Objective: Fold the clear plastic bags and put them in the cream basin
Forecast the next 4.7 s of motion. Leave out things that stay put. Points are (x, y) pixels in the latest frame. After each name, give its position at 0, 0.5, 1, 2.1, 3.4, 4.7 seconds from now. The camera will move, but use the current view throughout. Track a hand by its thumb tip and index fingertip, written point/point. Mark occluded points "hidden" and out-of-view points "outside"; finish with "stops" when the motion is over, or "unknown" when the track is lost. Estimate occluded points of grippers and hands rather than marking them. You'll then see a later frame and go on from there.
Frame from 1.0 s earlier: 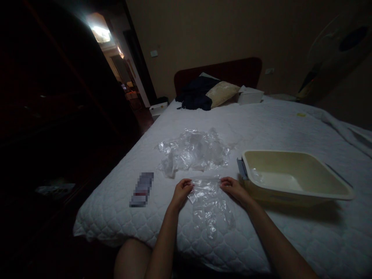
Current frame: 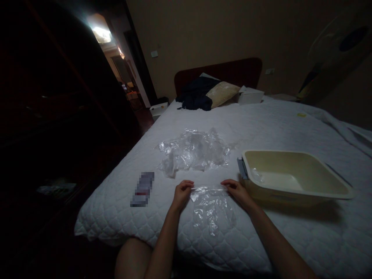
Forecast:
clear plastic bag: (212, 208) (209, 207) (209, 209) (209, 208) (209, 201) (210, 200)
left hand: (192, 188)/(194, 187) (200, 201)/(203, 187) (201, 210)/(203, 194) (190, 201)/(191, 189) (197, 192)/(196, 186) (197, 195)/(194, 181)
right hand: (225, 187)/(223, 184) (218, 194)/(214, 182) (219, 209)/(214, 191) (226, 192)/(222, 185) (223, 183)/(225, 183) (222, 187)/(226, 188)

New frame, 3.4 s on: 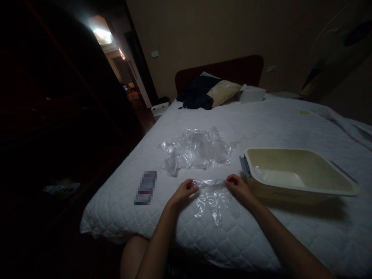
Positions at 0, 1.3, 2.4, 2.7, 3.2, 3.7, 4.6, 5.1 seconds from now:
left hand: (199, 190)/(198, 184) (199, 193)/(196, 180) (196, 195)/(199, 195) (191, 201)/(197, 193) (206, 215)/(208, 197) (204, 215)/(206, 198) unknown
right hand: (225, 181)/(227, 182) (225, 185)/(228, 186) (231, 190)/(228, 191) (234, 192)/(228, 192) (213, 213)/(207, 194) (226, 211)/(219, 193) (230, 207)/(225, 191) (231, 193)/(230, 183)

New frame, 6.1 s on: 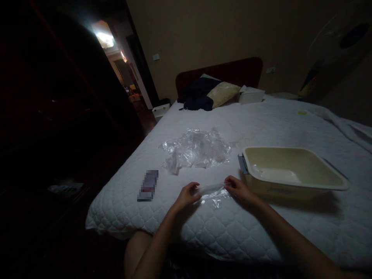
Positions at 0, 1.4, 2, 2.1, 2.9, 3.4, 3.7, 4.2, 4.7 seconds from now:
clear plastic bag: (213, 195) (211, 199) (214, 199) (212, 198) (218, 198) (216, 198) (216, 198) (216, 198) (221, 196)
left hand: (201, 197)/(200, 185) (195, 200)/(200, 192) (216, 218)/(216, 200) (216, 218)/(216, 200) (216, 219)/(216, 200) (210, 218)/(211, 199) (209, 215)/(208, 197) (207, 213)/(207, 194) (217, 203)/(220, 194)
right hand: (225, 186)/(226, 185) (233, 207)/(227, 200) (221, 208)/(215, 193) (215, 213)/(210, 195) (228, 212)/(223, 193) (229, 211)/(225, 193) (229, 211)/(226, 192) (231, 212)/(229, 188) (232, 210)/(231, 187)

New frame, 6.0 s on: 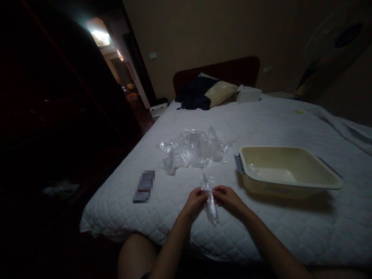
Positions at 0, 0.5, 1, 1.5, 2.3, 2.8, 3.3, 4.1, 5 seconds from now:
clear plastic bag: (210, 199) (208, 196) (211, 200) (211, 207) (211, 205) (216, 201) (212, 203) (204, 196) (205, 197)
left hand: (211, 195)/(211, 192) (209, 193)/(206, 190) (208, 195)/(208, 192) (208, 198)/(208, 196) (208, 199)/(205, 187) (196, 186)/(202, 187) (209, 195)/(209, 196) (201, 189)/(202, 187) (201, 190)/(202, 188)
right hand: (213, 191)/(212, 193) (212, 191)/(212, 189) (213, 194)/(211, 193) (215, 196)/(212, 197) (214, 192)/(211, 189) (220, 190)/(217, 187) (212, 192)/(213, 189) (214, 191)/(216, 190) (208, 190)/(208, 191)

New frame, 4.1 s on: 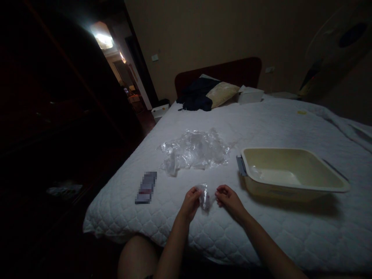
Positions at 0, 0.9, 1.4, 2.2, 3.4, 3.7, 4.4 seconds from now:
clear plastic bag: (206, 198) (206, 199) (207, 197) (209, 194) (232, 179) (263, 159) (257, 167)
left hand: (202, 191)/(204, 189) (203, 192)/(204, 190) (201, 191)/(202, 190) (208, 198)/(205, 193) (208, 198)/(206, 193) stops
right hand: (216, 193)/(218, 191) (210, 191)/(210, 193) (210, 193)/(210, 191) (215, 188)/(216, 184) (235, 169)/(234, 168) (267, 150)/(266, 149) (255, 162)/(258, 162)

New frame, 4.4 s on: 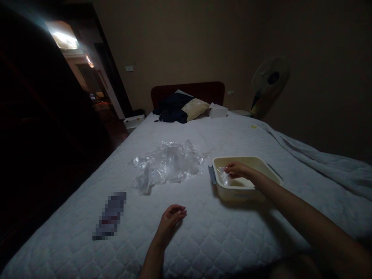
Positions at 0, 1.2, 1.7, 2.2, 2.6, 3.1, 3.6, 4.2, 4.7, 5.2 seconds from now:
clear plastic bag: (224, 175) (225, 180) (223, 184) (224, 181) (224, 181) hidden hidden hidden hidden hidden
clear plastic bag: hidden hidden hidden hidden hidden hidden hidden (179, 181) (185, 183) (186, 197)
left hand: (181, 210)/(181, 208) (181, 210)/(181, 208) (181, 210)/(181, 208) (180, 210)/(181, 208) (180, 206)/(180, 208) (152, 195)/(156, 192) (154, 197)/(157, 194) (154, 197)/(157, 196) (154, 197)/(158, 196) (169, 193)/(174, 193)
right hand: (224, 171)/(226, 170) (223, 179)/(221, 177) (225, 187)/(218, 185) (220, 163)/(217, 162) (189, 186)/(184, 181) (190, 197)/(186, 192) (181, 189)/(177, 185) (181, 183)/(179, 182) (191, 184)/(190, 186) (189, 191)/(188, 192)

